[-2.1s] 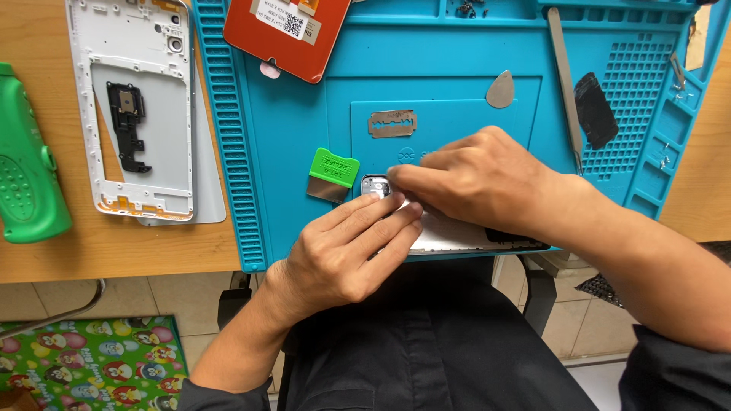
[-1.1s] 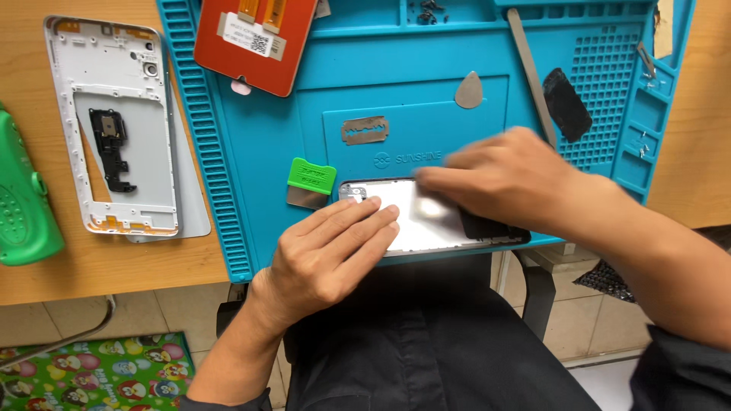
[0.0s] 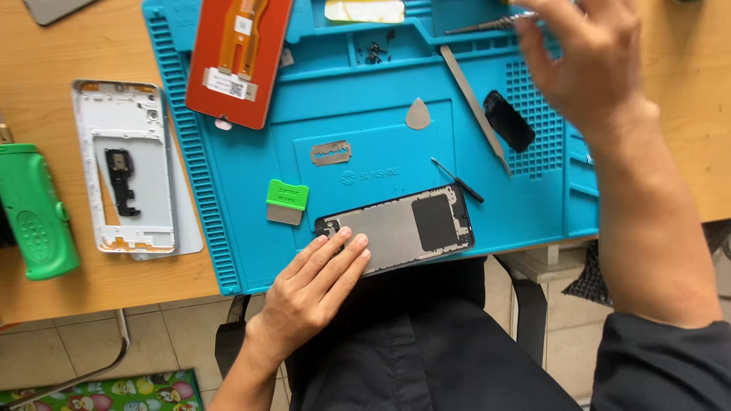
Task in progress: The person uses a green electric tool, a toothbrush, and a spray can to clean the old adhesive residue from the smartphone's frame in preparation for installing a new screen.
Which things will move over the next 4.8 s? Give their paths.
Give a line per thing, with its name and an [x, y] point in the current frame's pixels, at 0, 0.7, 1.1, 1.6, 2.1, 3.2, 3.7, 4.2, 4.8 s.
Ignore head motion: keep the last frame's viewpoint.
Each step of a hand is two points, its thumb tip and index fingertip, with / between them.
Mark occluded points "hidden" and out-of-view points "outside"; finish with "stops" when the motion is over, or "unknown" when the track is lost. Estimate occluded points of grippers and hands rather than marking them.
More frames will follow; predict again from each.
black smartphone frame with silver plate: [394, 231] [386, 241] [391, 244] [390, 241] [393, 240] [393, 241] [364, 305] [387, 369] [245, 305]
left hand: [354, 272]/[370, 256] [348, 278]/[363, 264] [342, 276]/[361, 262] [344, 277]/[360, 262] [347, 277]/[363, 264] [349, 279]/[362, 264] [330, 365]/[334, 354] outside [229, 358]/[159, 324]

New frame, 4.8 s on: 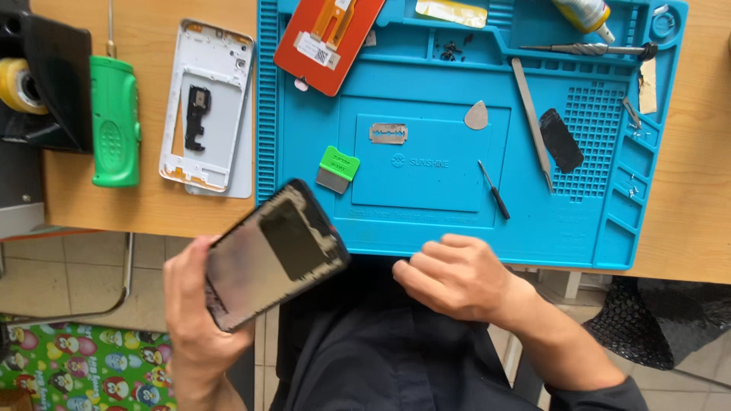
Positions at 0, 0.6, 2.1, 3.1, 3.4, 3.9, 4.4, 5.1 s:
black smartphone frame with silver plate: [274, 253] [246, 222] [524, 202] [496, 225] [461, 277] [475, 243] [427, 221] [422, 211]
yellow toothbrush: hidden hidden [76, 319] [398, 147] [492, 189] [602, 177] [671, 238] outside
small black screwdriver: [493, 191] [501, 182] [534, 152] stops
left hand: [248, 301]/[199, 246] [237, 258]/[164, 220] [113, 313]/[36, 295] [404, 180]/[410, 130] [490, 199]/[507, 172] [416, 255]/[424, 222] [391, 240]/[374, 187] [384, 270]/[366, 176]
right hand: [395, 280]/[407, 277] [507, 194]/[517, 198] [535, 216]/[568, 153] [514, 240]/[518, 193] [494, 276]/[445, 252] [628, 280]/[567, 192] [642, 248]/[701, 228] outside

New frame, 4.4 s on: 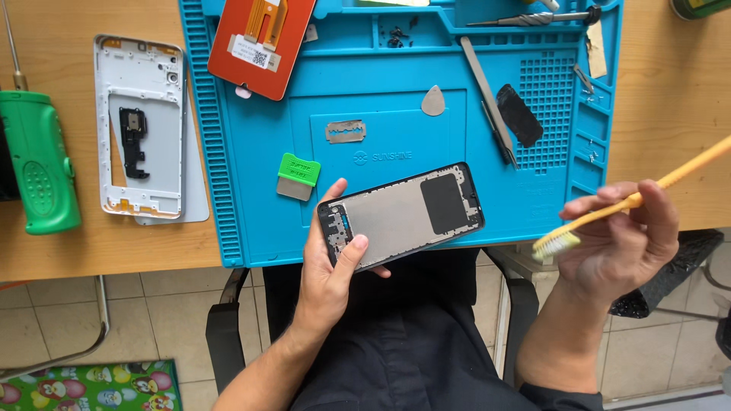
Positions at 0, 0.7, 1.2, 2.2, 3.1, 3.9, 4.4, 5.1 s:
yellow toothbrush: [634, 201] outside outside [648, 185] [432, 240] [496, 235] [586, 249] [418, 187]
green spray can: [699, 7] [699, 7] [699, 7] [581, 21] [324, 204] outside hidden hidden
left hand: [365, 243]/[341, 189] [364, 271]/[331, 179] [648, 131]/outside unknown
right hand: [609, 213]/[660, 188] outside outside [649, 204]/[638, 177] [440, 248]/[430, 200] [503, 247]/[503, 197] [569, 266]/[570, 244] [444, 191]/[407, 181]

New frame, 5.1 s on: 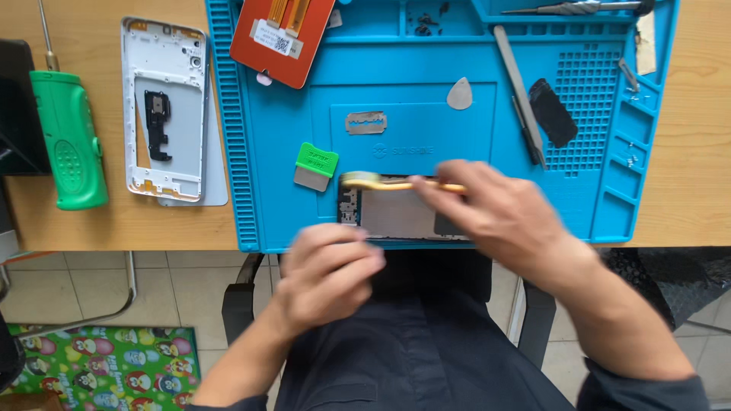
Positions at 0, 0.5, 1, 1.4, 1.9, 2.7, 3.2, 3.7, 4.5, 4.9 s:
yellow toothbrush: [434, 186] [474, 193] [559, 213] [565, 210] [570, 219] [559, 226] [515, 231] [503, 256] [512, 285] [507, 279]
left hand: [364, 276]/[374, 267] [397, 249]/[407, 229] [396, 247]/[406, 230] [413, 246]/[416, 225] [413, 245]/[419, 226] [459, 241]/[484, 205] [466, 240]/[489, 204] stops
right hand: [462, 191]/[423, 179] [492, 205]/[459, 185] [580, 221]/[555, 206] [568, 222]/[552, 203] [577, 221]/[561, 204] [558, 244]/[566, 209] [513, 254]/[520, 223] [498, 278]/[504, 245] [510, 307]/[514, 272] [508, 315]/[508, 281]

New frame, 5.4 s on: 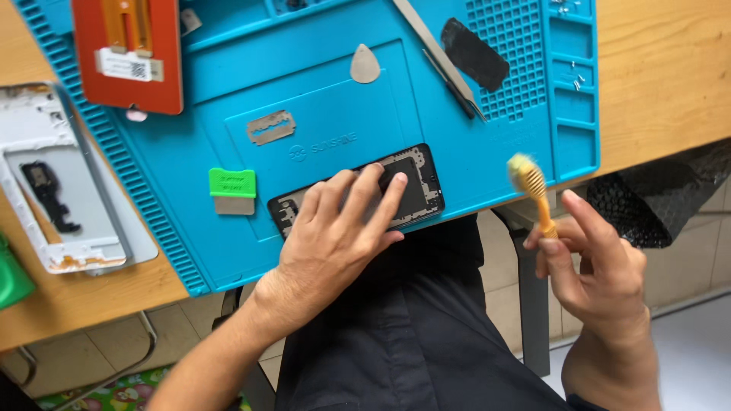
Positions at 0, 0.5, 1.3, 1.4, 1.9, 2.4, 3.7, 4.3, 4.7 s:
black smartphone frame with silver plate: [356, 194] [363, 232] [420, 253] [418, 253] [423, 255] [425, 254] [362, 226] [357, 232] [356, 228]
yellow toothbrush: [546, 223] [613, 195] [487, 182] [473, 175] [571, 174] [524, 189] [449, 192] [397, 194] [454, 180]
left hand: [400, 233]/[401, 182] [419, 272]/[403, 263] [433, 287]/[437, 270] [429, 286]/[435, 270] [440, 285]/[443, 270] [440, 285]/[446, 268] [355, 270]/[368, 252] stops
right hand: [551, 241]/[569, 201] [604, 209]/[612, 186] [509, 190]/[474, 178] [502, 179]/[457, 171] [570, 190]/[537, 166] [551, 201]/[511, 177] [461, 200]/[437, 187] [407, 201]/[356, 196] [464, 187]/[410, 186]

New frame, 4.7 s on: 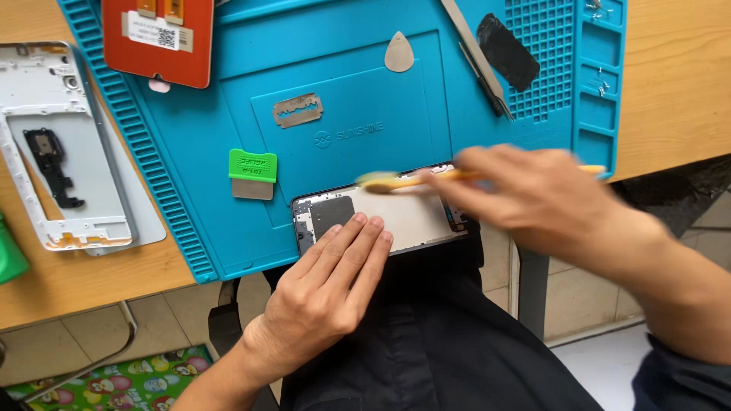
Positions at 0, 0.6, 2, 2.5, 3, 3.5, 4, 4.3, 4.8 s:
black smartphone frame with silver plate: [380, 216] [386, 216] [289, 213] [60, 265] [399, 192] [414, 188] [413, 185] stops
yellow toothbrush: [480, 175] [583, 203] [706, 90] [708, 86] [708, 80] stops
green scraper with metal blade: [252, 174] [252, 174] [252, 174] [252, 174] [252, 174] [153, 90] outside outside outside
replacement screen with red backing: [158, 34] [158, 34] [158, 34] [158, 34] [158, 34] [158, 34] outside outside [64, 76]
left hand: [375, 260]/[390, 241] [378, 261]/[395, 243] [219, 286]/[234, 265] [197, 329]/[132, 316] [391, 255]/[394, 224] [198, 106]/[192, 77] outside outside [117, 123]/[4, 93]
right hand: [486, 183]/[433, 178] [569, 197]/[532, 178] [700, 99]/[707, 69] [707, 101]/outside [470, 199]/[491, 122] [479, 197]/[491, 117] [453, 187]/[462, 134] [450, 188]/[461, 141] [538, 99]/[555, 66]

